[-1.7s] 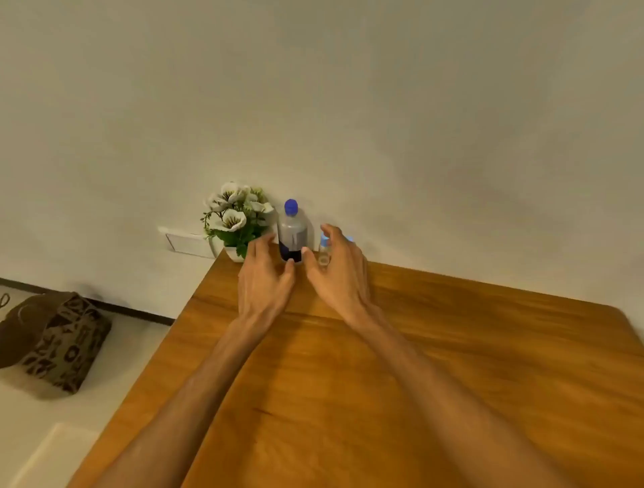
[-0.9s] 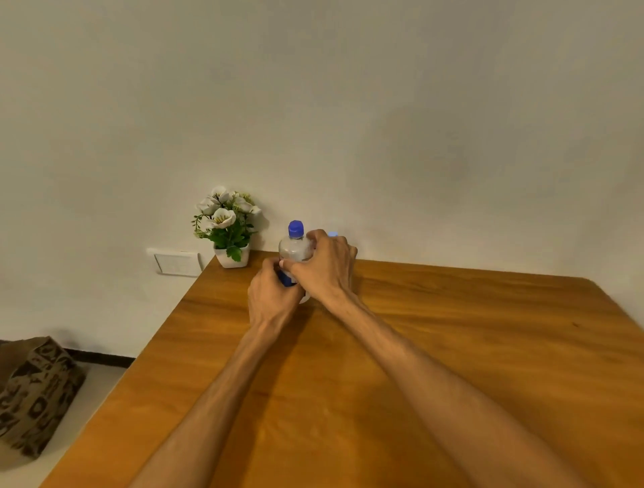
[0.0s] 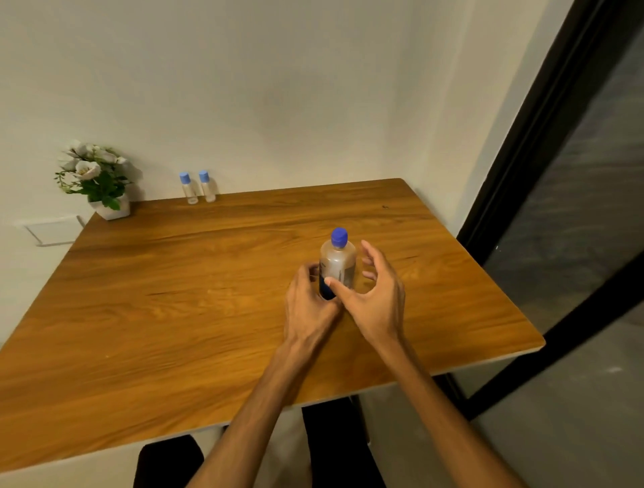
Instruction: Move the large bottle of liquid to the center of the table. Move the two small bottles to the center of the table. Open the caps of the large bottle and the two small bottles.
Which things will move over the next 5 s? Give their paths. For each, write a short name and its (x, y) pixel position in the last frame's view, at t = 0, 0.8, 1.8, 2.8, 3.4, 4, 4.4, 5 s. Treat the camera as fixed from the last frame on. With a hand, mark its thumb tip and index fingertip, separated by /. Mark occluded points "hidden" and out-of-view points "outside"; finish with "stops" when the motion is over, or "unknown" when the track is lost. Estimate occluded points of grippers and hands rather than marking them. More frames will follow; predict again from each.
large clear bottle with dark blue label: (337, 268) (341, 270) (341, 270) (341, 270) (340, 286) (366, 280) stops
dark blue cap: (339, 236) (344, 240) (344, 240) (344, 240) (338, 244) (327, 274) (332, 294) (331, 292)
small clear bottle: (209, 191) (209, 191) (250, 292) (266, 317) stops
small clear bottle: (189, 193) (189, 193) (206, 300) hidden hidden (210, 316) stops
light blue cap: (204, 176) (204, 176) (249, 276) hidden hidden (256, 291) stops
light blue cap: (185, 178) (185, 178) (200, 283) (202, 295) stops
left hand: (346, 289)/(317, 264) (194, 205)/(180, 198) (216, 301)/(205, 293) (339, 248)/(358, 222) (359, 242)/(332, 240) (340, 278)/(326, 273) (338, 293)/(327, 274) (258, 299)/(263, 281)
right hand: (329, 279)/(365, 243) (204, 197)/(214, 187) (240, 298)/(247, 288) (324, 272)/(355, 238) (322, 287)/(341, 261) (347, 282)/(373, 250) (365, 287)/(403, 254) (260, 314)/(260, 294)

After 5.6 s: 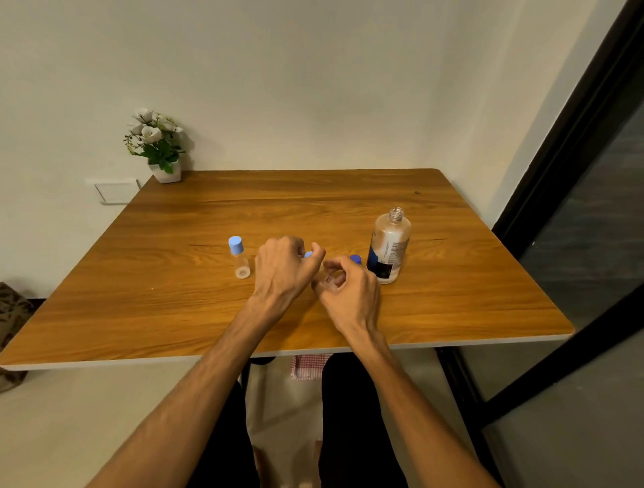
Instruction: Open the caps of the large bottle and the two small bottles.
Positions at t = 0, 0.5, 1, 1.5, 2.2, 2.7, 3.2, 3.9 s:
small clear bottle: (240, 266) (240, 266) (240, 266) (240, 266) (255, 278) (249, 283) stops
light blue cap: (308, 256) (318, 254) (297, 267) (293, 265) (286, 261) stops
light blue cap: (235, 244) (235, 244) (235, 244) (235, 244) (242, 256) (229, 258) (222, 273) (221, 274)
left hand: (316, 244)/(298, 266) (326, 254)/(317, 257) (306, 266)/(296, 264) (240, 248)/(232, 229) (253, 261)/(251, 253) (237, 246)/(222, 268) (233, 270)/(217, 269) (337, 284)/(315, 254)
right hand: (312, 281)/(324, 268) (313, 278)/(328, 270) (311, 284)/(339, 258) (251, 269)/(258, 244) (248, 282)/(246, 272) (237, 287)/(251, 279) (239, 295)/(264, 265) (375, 258)/(422, 234)

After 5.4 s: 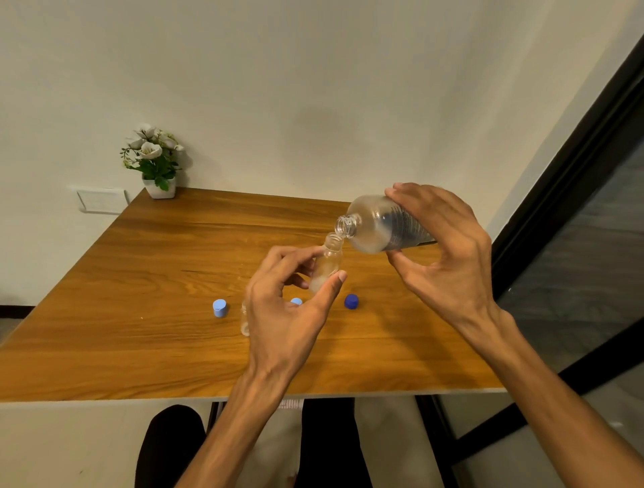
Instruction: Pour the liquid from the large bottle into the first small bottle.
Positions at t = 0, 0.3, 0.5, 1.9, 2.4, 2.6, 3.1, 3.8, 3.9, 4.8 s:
small clear bottle: (326, 264) (323, 265) (323, 265) (321, 274) (321, 276) stops
left hand: (339, 275)/(323, 250) (337, 276)/(321, 251) (336, 276)/(320, 251) (335, 285)/(319, 258) (335, 287)/(320, 260) (335, 288)/(319, 262) (334, 289)/(318, 263) stops
right hand: (392, 246)/(398, 190) (393, 242)/(398, 188) (394, 239)/(398, 187) (401, 233)/(400, 182) (404, 231)/(400, 182) (404, 231)/(402, 181) (402, 231)/(398, 182) (402, 230)/(397, 183) (401, 232)/(396, 183) (399, 239)/(395, 191)

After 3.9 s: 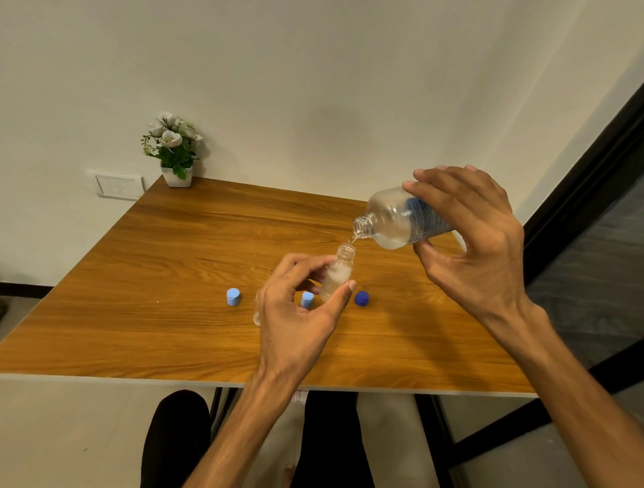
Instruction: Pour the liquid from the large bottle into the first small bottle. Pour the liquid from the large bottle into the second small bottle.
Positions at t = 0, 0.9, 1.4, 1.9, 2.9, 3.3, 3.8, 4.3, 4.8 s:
large clear bottle with dark blue label: (409, 216) (406, 225) (405, 227) (405, 227) (421, 300) (425, 303) (429, 302) (426, 297) (366, 231)
small clear bottle: (338, 273) (339, 273) (340, 274) (341, 274) (360, 311) (367, 314) stops
small clear bottle: (257, 313) (257, 313) (257, 313) (257, 313) (257, 313) (257, 313) (257, 313) (260, 307) (286, 273)
left hand: (350, 284)/(335, 258) (352, 285)/(338, 260) (351, 285)/(337, 260) (352, 286)/(336, 261) (367, 322)/(361, 304) (375, 325)/(364, 301) (313, 321)/(318, 312) (279, 309)/(258, 293) (303, 278)/(285, 257)
right hand: (421, 231)/(421, 181) (418, 237)/(419, 189) (417, 238)/(418, 191) (416, 240)/(414, 193) (400, 309)/(436, 284) (402, 315)/(442, 293) (418, 329)/(435, 317) (404, 303)/(444, 286) (364, 255)/(383, 203)

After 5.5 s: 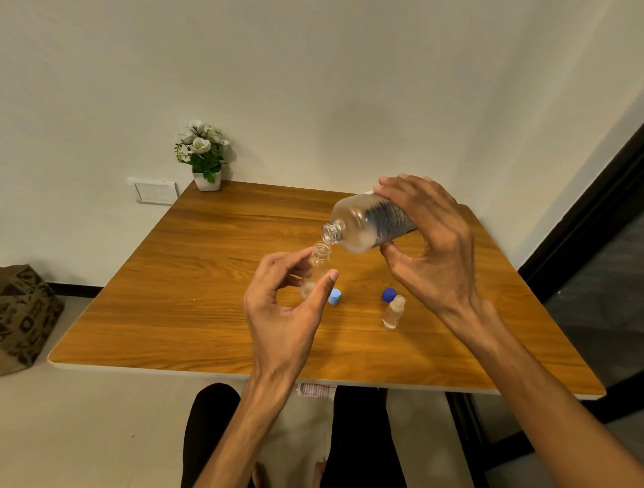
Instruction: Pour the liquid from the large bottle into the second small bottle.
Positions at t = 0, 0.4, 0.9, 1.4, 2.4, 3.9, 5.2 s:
right hand: (385, 238)/(387, 187) (391, 232)/(391, 183) (395, 229)/(393, 182) (398, 227)/(392, 183) (399, 221)/(393, 175) (400, 216)/(393, 175) (399, 211)/(387, 173)

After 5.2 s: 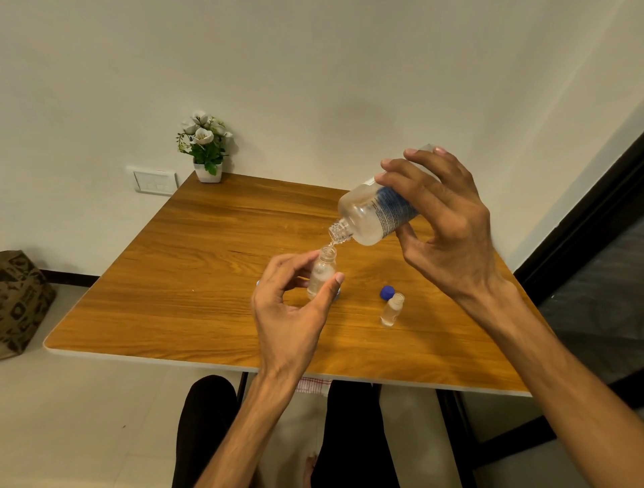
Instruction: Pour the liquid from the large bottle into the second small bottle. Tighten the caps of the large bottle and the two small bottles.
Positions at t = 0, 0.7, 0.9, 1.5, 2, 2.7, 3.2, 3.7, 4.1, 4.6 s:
large clear bottle with dark blue label: (380, 206) (379, 210) (378, 210) (374, 211) (374, 211) (412, 240) (448, 290) (452, 306) (458, 307) (452, 305)
dark blue cap: (387, 292) (387, 292) (387, 292) (387, 292) (387, 292) (387, 292) (387, 292) (387, 292) (385, 287) (471, 270)
small clear bottle: (322, 273) (321, 274) (320, 274) (320, 274) (319, 275) (322, 284) (312, 302) (316, 299) stops
left hand: (338, 278)/(319, 252) (337, 277)/(318, 252) (337, 277)/(318, 252) (335, 279)/(318, 254) (336, 279)/(318, 254) (336, 288)/(321, 269) (321, 310)/(312, 291) (383, 275)/(399, 260) (381, 292)/(393, 289) (492, 277)/(469, 270)
right hand: (404, 209)/(394, 170) (402, 211)/(391, 174) (402, 209)/(389, 173) (398, 212)/(386, 175) (397, 214)/(386, 175) (395, 268)/(426, 215) (428, 302)/(461, 276) (432, 318)/(464, 295) (439, 318)/(471, 296) (432, 315)/(463, 294)

